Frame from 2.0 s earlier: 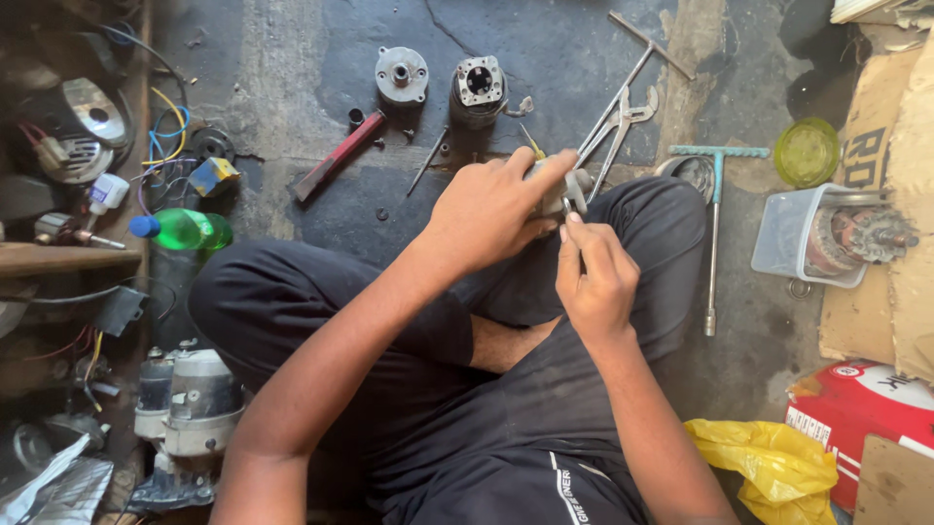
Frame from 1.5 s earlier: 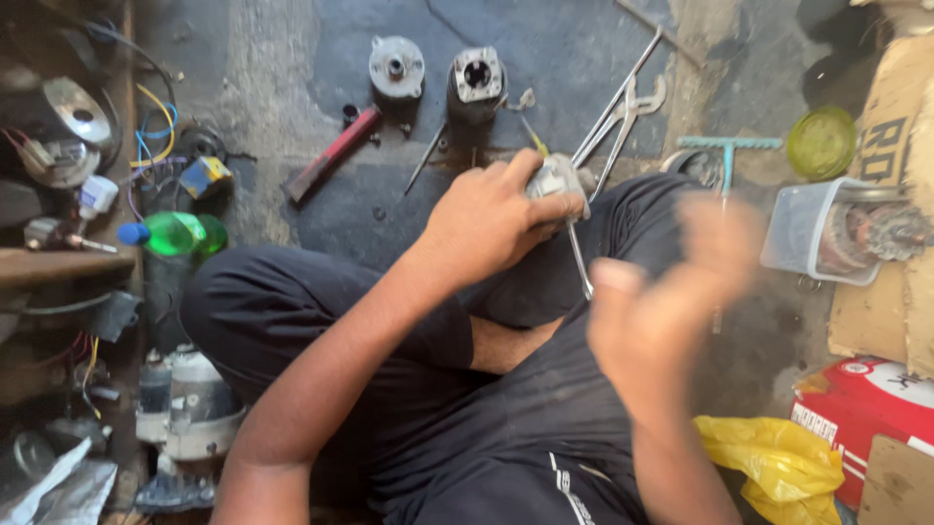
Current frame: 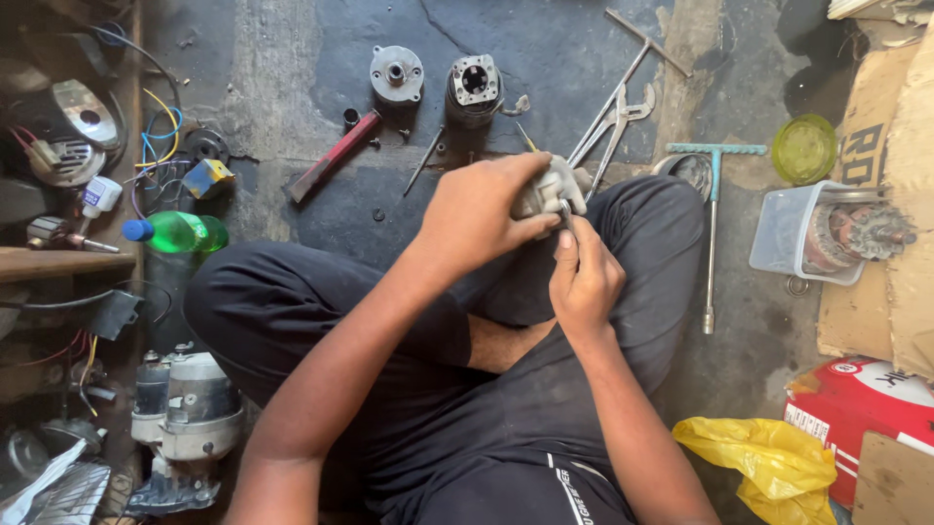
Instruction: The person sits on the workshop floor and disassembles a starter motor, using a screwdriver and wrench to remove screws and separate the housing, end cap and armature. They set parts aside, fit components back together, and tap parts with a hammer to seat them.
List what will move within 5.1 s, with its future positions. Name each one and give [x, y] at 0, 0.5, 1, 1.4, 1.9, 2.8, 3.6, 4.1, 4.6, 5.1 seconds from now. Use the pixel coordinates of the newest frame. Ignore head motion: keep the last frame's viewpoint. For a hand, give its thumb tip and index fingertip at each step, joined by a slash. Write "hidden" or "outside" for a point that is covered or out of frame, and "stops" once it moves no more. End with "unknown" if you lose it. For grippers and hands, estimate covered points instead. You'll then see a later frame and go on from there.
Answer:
small open-ended wrench: [566, 217] [570, 224] [592, 233] [581, 223] [567, 210] [566, 204] [601, 199] [610, 200] stops
right hand: [565, 233]/[572, 219] [564, 236]/[577, 226] [586, 230]/[593, 222] [575, 230]/[588, 224] [563, 231]/[574, 241] [574, 222]/[577, 209] [567, 208]/[577, 188] [573, 206]/[575, 196] [570, 201]/[571, 188] [566, 205]/[568, 191]

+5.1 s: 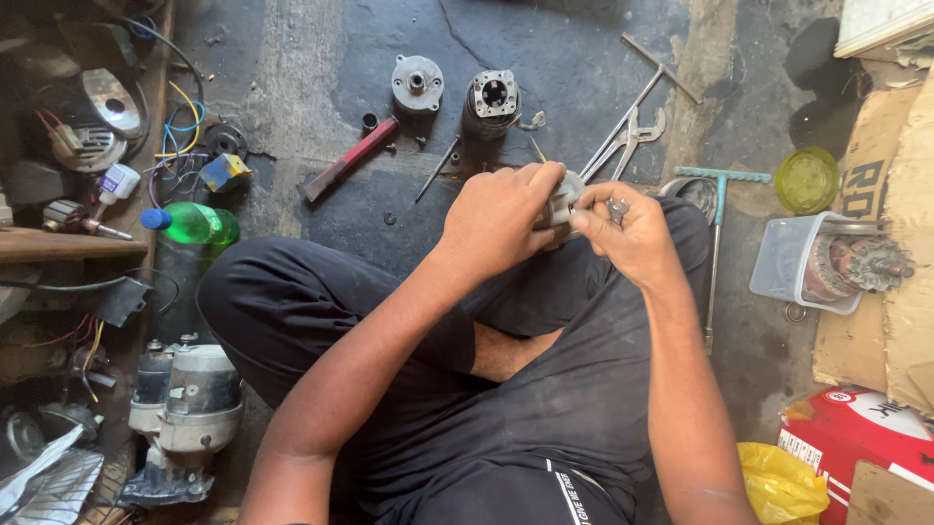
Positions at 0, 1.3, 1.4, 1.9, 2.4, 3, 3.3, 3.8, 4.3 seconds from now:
small open-ended wrench: [617, 211] [617, 223] [634, 205] [612, 149] [616, 193] [600, 173] [600, 147] [599, 160] [611, 115]
aluminium starter drive housing: [562, 201] [566, 204] [570, 204] [575, 227] [575, 225] [577, 229] [576, 228] [575, 233] [563, 232]
small metal nut: hidden [575, 210] [574, 197] [570, 127] stops
left hand: [562, 231]/[552, 179] [560, 230]/[551, 177] [562, 232]/[545, 179] [548, 240]/[555, 204] [549, 245]/[561, 192] [550, 240]/[555, 200] [555, 241]/[557, 200] [560, 245]/[564, 194] [541, 236]/[538, 216]
right hand: [577, 219]/[579, 206] [589, 218]/[588, 210] [612, 199]/[607, 188] [600, 157]/[594, 141] [635, 197]/[614, 183] [610, 183]/[601, 162] [599, 134]/[594, 94] [630, 88]/[598, 104] [572, 109]/[592, 130]

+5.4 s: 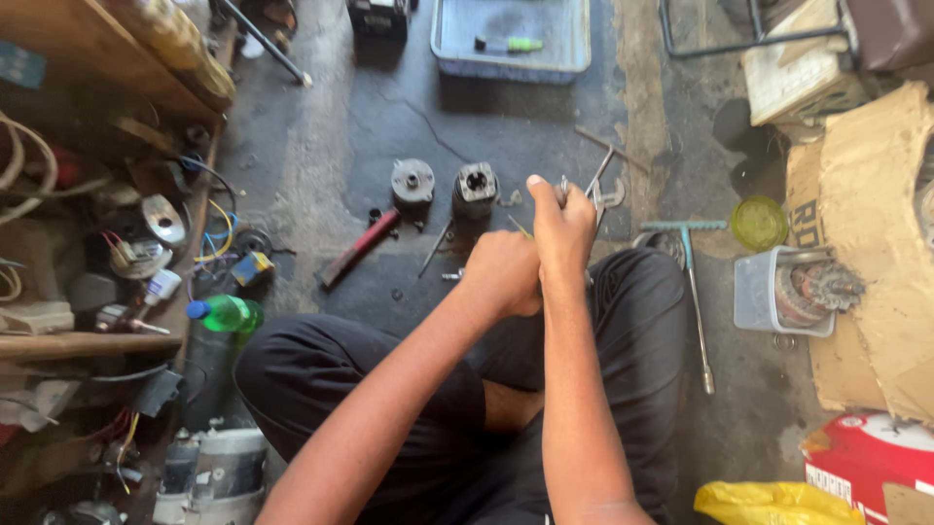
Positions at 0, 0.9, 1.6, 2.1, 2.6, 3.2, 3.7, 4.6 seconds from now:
small open-ended wrench: [563, 191] [573, 199] [590, 201] [560, 222] [561, 224] [553, 227] [568, 211] [579, 239]
left hand: [529, 288]/[525, 279] [524, 295]/[523, 281] [528, 287]/[528, 271] [528, 286]/[541, 248] [526, 290]/[531, 270] [527, 288]/[529, 272] [529, 284]/[524, 269] [539, 286]/[536, 275]
right hand: [543, 182]/[551, 211] [550, 205]/[565, 221] [632, 148]/[595, 165] [569, 167]/[544, 178] [567, 173]/[554, 184] [547, 176]/[540, 194] [568, 188]/[563, 207] [574, 215]/[575, 246]

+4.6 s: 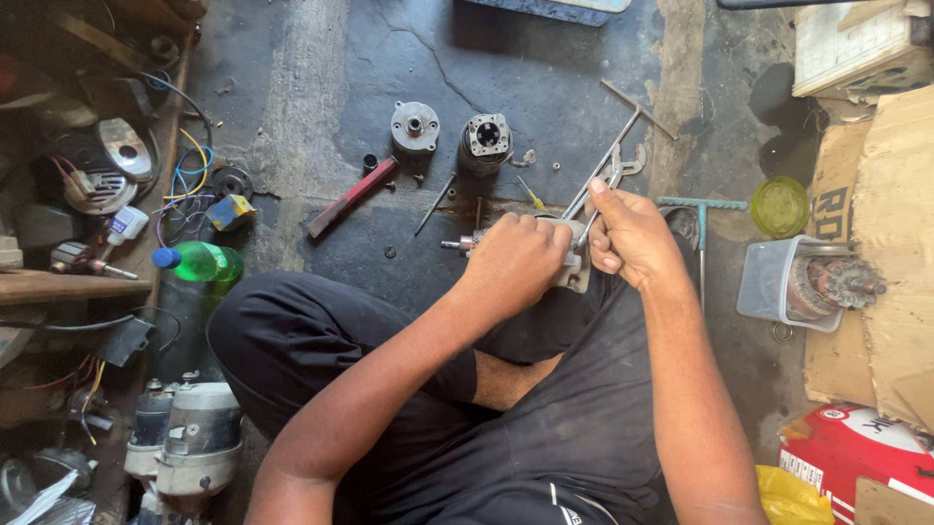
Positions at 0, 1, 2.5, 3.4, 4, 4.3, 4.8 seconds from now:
small open-ended wrench: [597, 209] [616, 217] [593, 231] [603, 239] [598, 241] [597, 240] [605, 236]
left hand: [547, 256]/[546, 245] [543, 264]/[543, 253] [571, 279]/[549, 235] [568, 277]/[550, 223] [567, 276]/[556, 204] stops
right hand: [596, 181]/[591, 216] [616, 213]/[600, 223] [573, 249]/[575, 243] [579, 246]/[576, 240] stops

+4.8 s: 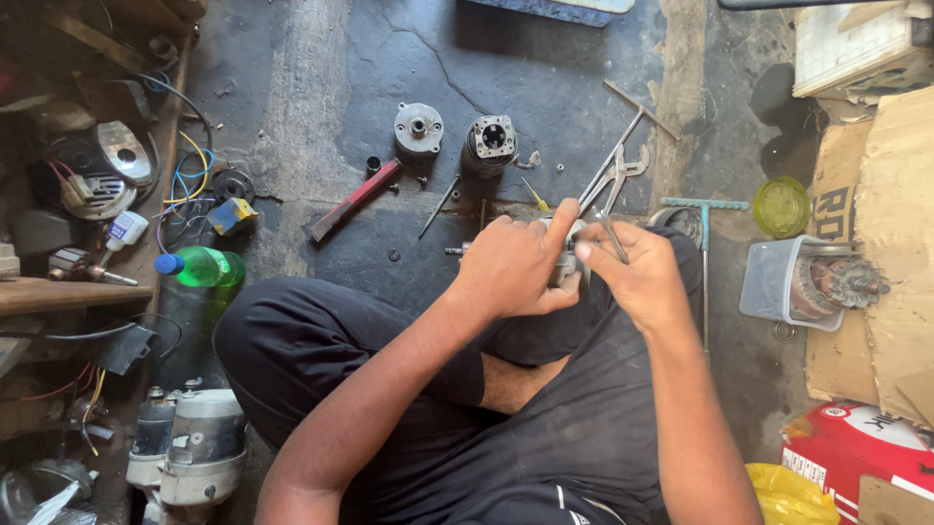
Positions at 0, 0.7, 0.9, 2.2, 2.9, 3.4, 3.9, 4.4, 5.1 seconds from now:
small open-ended wrench: [613, 238] [607, 233] [590, 234] [585, 174] stops
aluminium starter drive housing: [568, 258] [569, 259] [567, 258] [578, 253] [584, 261] [587, 267] [580, 266] [614, 260] [616, 259]
armature with pinion gear: [458, 251] [459, 251] [459, 250] [457, 250] [514, 234] [553, 222] [584, 238] [576, 251] [579, 255]
cylindrical starter solenoid: hidden hidden hidden hidden hidden [631, 212] [653, 235] [766, 167] [591, 149]
left hand: [575, 280]/[565, 199] [575, 281]/[565, 202] [573, 279]/[565, 201] [573, 277]/[552, 231] [529, 230]/[513, 186] [406, 136]/[412, 121] [584, 295]/[582, 211] [575, 279]/[578, 226] [579, 280]/[581, 227]
right hand: [589, 247]/[584, 240] [588, 247]/[583, 236] [582, 243]/[573, 239] [564, 183]/[569, 174] [523, 278]/[524, 237] [602, 241]/[618, 198] [620, 260]/[632, 217] [695, 195]/[709, 165] [592, 141]/[615, 125]

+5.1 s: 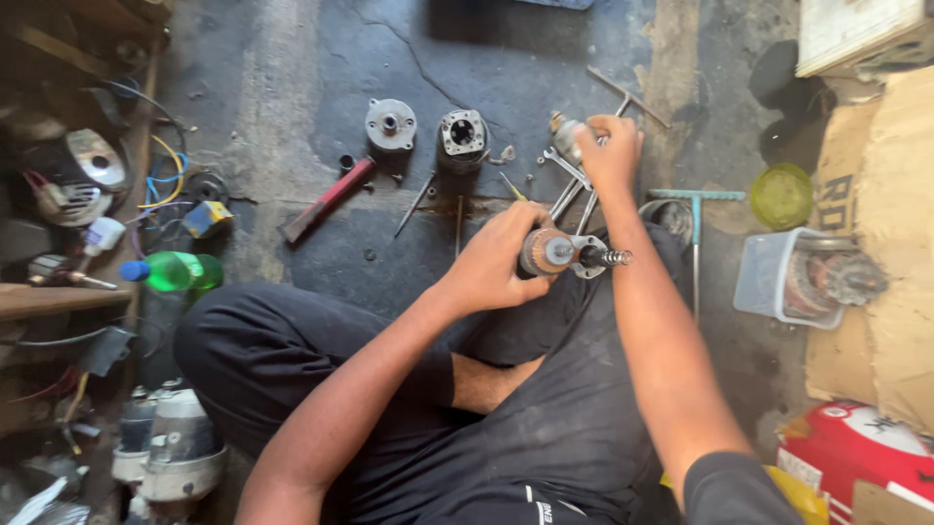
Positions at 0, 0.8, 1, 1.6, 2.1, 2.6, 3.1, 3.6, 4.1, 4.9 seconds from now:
aluminium starter drive housing: [584, 257] [583, 257] [586, 257] [526, 226] [498, 233] [502, 264] [590, 322] [593, 358] [590, 353] [643, 131]
armature with pinion gear: [546, 252] [548, 249] [547, 248] [450, 182] [423, 195] [413, 194] [303, 186] [425, 179] [418, 229] [432, 224]
solenoid plunger with spring: [606, 258] [631, 238] [623, 177] [564, 170] [498, 162] stops
left hand: [546, 278]/[547, 224] [552, 280]/[547, 224] [558, 279]/[555, 228] [489, 198]/[497, 182] [450, 191]/[484, 179] [416, 170]/[444, 173] [247, 135]/[280, 144] [438, 198]/[412, 181] [446, 233]/[420, 201] [434, 178]/[432, 187]
right hand: [573, 130]/[597, 113] [616, 243]/[628, 229] [614, 193]/[630, 177] [571, 266]/[584, 190] [465, 282]/[510, 210] [476, 316]/[525, 253] [582, 384]/[563, 273] [575, 427]/[594, 295] [562, 412]/[597, 290] [630, 138]/[682, 120]

